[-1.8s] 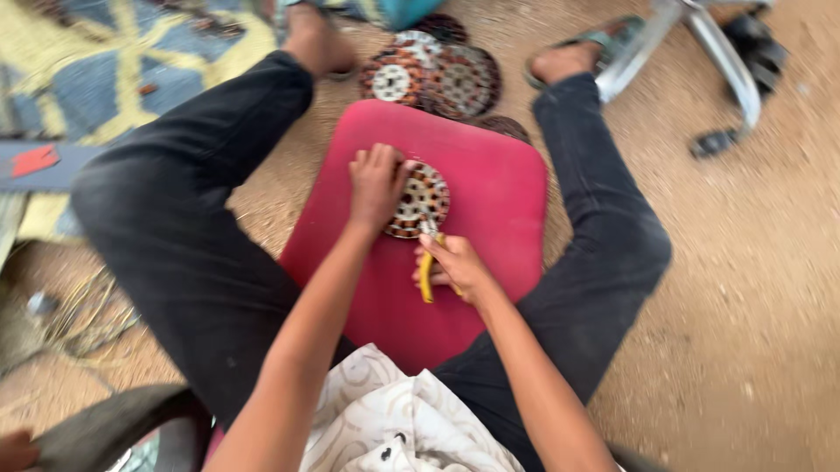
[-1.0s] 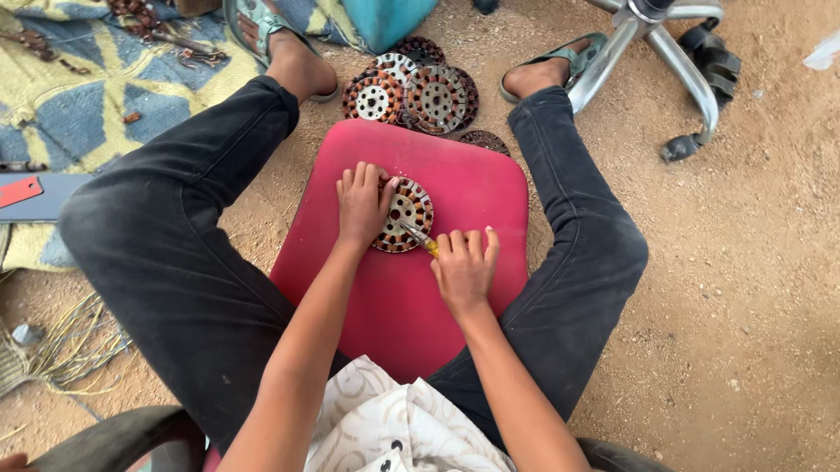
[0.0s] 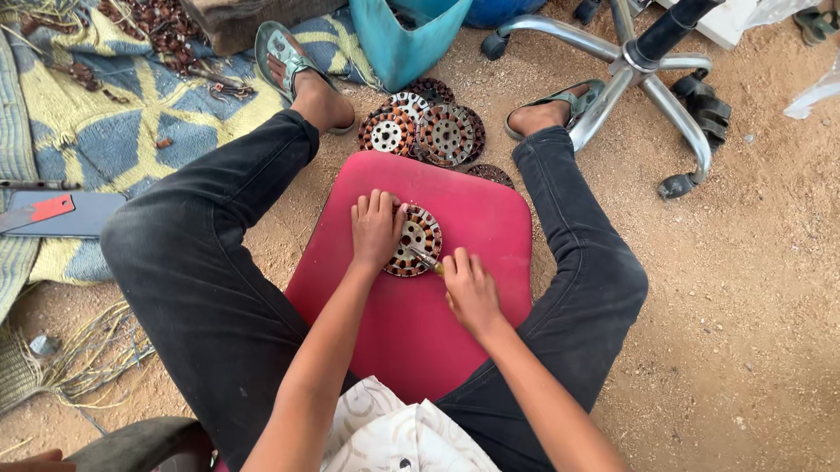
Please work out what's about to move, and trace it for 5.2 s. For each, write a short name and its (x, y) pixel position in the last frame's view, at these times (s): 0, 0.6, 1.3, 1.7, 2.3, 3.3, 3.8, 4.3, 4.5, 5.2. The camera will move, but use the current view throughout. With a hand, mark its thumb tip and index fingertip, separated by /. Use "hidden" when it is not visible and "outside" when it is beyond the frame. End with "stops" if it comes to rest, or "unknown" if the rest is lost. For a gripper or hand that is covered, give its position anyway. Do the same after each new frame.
yellow-handled pliers: (436, 266) (459, 236) (442, 255) (446, 279) (439, 287) (442, 277) (440, 274) (439, 283) (435, 275) (446, 276)
left hand: (404, 206)/(393, 206) (394, 199)/(388, 204) (430, 189)/(430, 196) (404, 178)/(390, 190) (383, 264)/(366, 209) (411, 279)/(401, 201) (415, 276)/(401, 200) (408, 277)/(400, 197) (417, 275)/(408, 197) (431, 266)/(442, 257)
right hand: (451, 287)/(453, 269) (463, 231)/(461, 227) (430, 268)/(429, 260) (447, 291)/(452, 286) (438, 299)/(442, 291) (436, 284)/(456, 273) (439, 283)/(452, 278) (442, 261)/(426, 279) (424, 283)/(432, 275) (444, 297)/(462, 259)

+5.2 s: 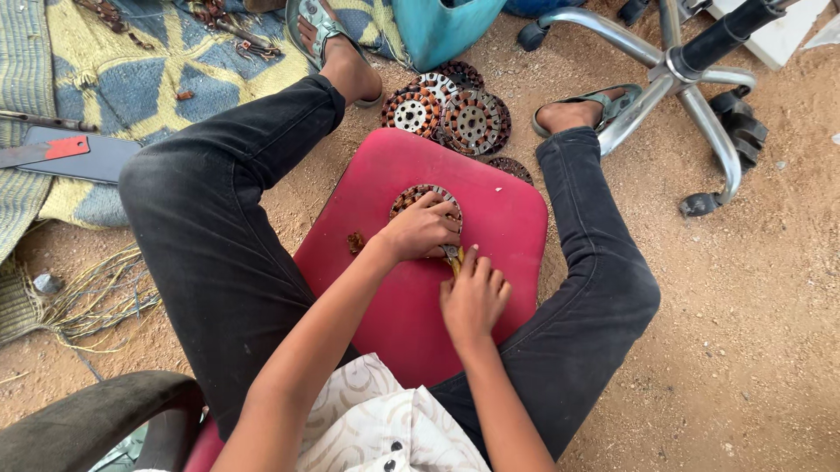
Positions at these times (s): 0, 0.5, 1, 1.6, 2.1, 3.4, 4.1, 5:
yellow-handled pliers: (455, 266) (456, 261) (448, 270) (451, 252) (439, 269) (439, 270) (432, 275) (452, 267)
left hand: (441, 254)/(454, 246) (420, 257)/(441, 186) (422, 262)/(441, 189) (461, 211)/(456, 178) (428, 201)/(412, 194) (416, 264)/(423, 186) (419, 264)/(427, 180) (411, 266)/(438, 185)
right hand: (450, 287)/(474, 250) (448, 270)/(465, 260) (440, 266)/(436, 278) (451, 247)/(437, 250) (435, 270)/(428, 271) (433, 278)/(444, 280) (430, 272)/(423, 276) (438, 278)/(445, 271)

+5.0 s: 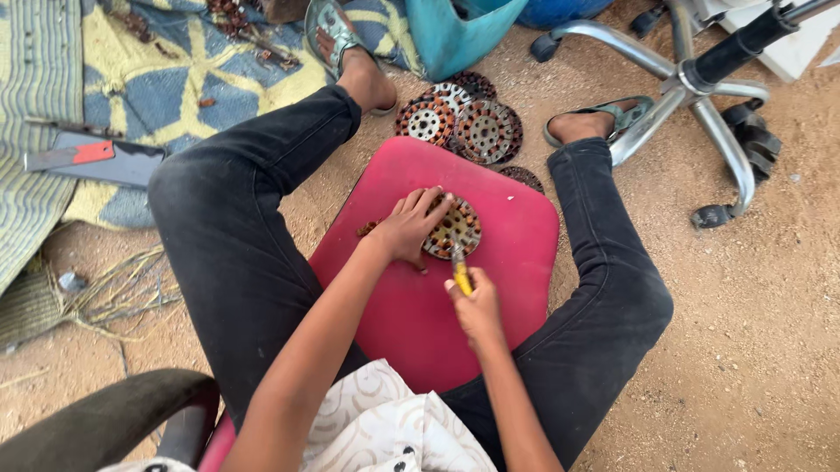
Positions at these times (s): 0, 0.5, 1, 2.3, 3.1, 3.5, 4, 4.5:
yellow-handled pliers: (461, 274) (464, 278) (464, 270) (463, 265) (493, 275) (484, 291) (470, 281) (479, 267)
left hand: (420, 272)/(448, 193) (425, 258)/(443, 211) (427, 264)/(450, 207) (423, 195)/(403, 200) (451, 272)/(460, 200) (447, 272)/(463, 203) (444, 274)/(462, 202) (447, 264)/(464, 197)
right hand: (446, 284)/(453, 278) (459, 283)/(462, 291) (455, 269)/(469, 280) (464, 264)/(455, 267) (485, 278)/(491, 287) (479, 295)/(487, 297) (465, 289)/(476, 289) (467, 271)/(466, 276)

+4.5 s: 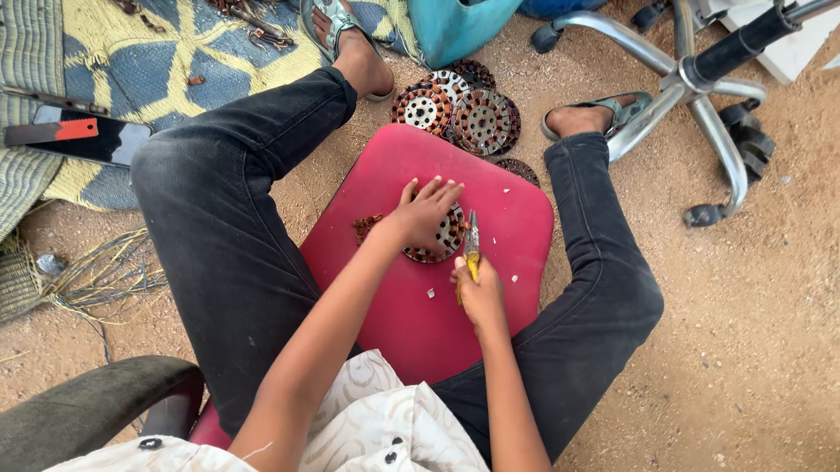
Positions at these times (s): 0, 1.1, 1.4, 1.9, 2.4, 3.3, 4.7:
yellow-handled pliers: (471, 258) (452, 296) (454, 290) (457, 274) (453, 271) (462, 257) (467, 286)
left hand: (439, 255)/(458, 188) (415, 258)/(457, 197) (419, 265)/(447, 194) (431, 262)/(450, 182) (430, 259)/(442, 187) (466, 224)/(455, 215) (432, 262)/(452, 193)
right hand: (459, 262)/(458, 267) (451, 300)/(457, 288) (455, 296)/(460, 285) (454, 283)/(462, 276) (446, 281)/(468, 277) (453, 260)/(445, 263) (465, 288)/(473, 279)

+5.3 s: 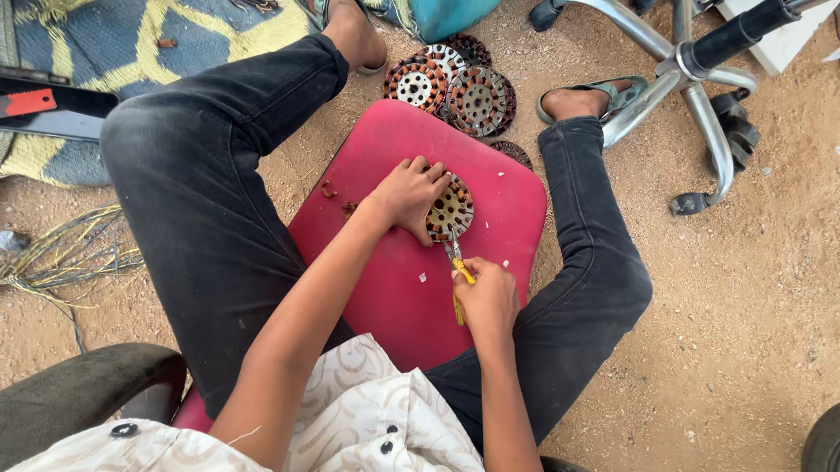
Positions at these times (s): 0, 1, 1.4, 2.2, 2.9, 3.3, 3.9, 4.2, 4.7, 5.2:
yellow-handled pliers: (458, 267) (433, 266) (442, 258) (442, 247) (435, 248) (434, 263) (442, 255) (450, 269) (448, 266) (442, 254)
left hand: (422, 244)/(443, 174) (406, 241)/(437, 165) (410, 239)/(440, 165) (417, 239)/(439, 164) (441, 213)/(442, 207) (382, 220)/(379, 201) (403, 237)/(445, 169) (419, 242)/(441, 173) (419, 243)/(438, 168) (417, 244)/(432, 171)
right hand: (457, 271)/(464, 261) (429, 270)/(440, 266) (436, 263)/(449, 262) (429, 250)/(435, 256) (429, 258)/(424, 251) (424, 275)/(421, 274) (433, 266)/(439, 275) (440, 276)/(453, 270) (442, 274)/(457, 272) (435, 260)/(450, 258)

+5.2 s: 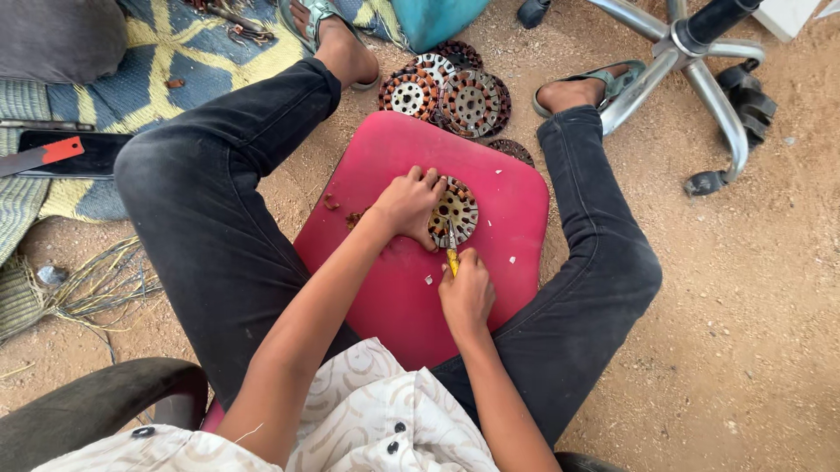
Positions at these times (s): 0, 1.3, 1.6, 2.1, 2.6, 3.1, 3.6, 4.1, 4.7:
left hand: (429, 251)/(436, 178) (428, 254)/(439, 175) (428, 252)/(440, 175) (433, 249)/(440, 173) (431, 250)/(440, 173) (427, 253)/(437, 177) (428, 252)/(438, 178) (418, 215)/(437, 172) (399, 206)/(398, 202)
right hand: (446, 265)/(461, 261) (444, 261)/(458, 258) (423, 272)/(454, 257) (469, 247)/(460, 246) (444, 260)/(467, 250) (455, 255)/(457, 272) (462, 253)/(444, 264) (466, 242)/(451, 242) (441, 264)/(432, 266)

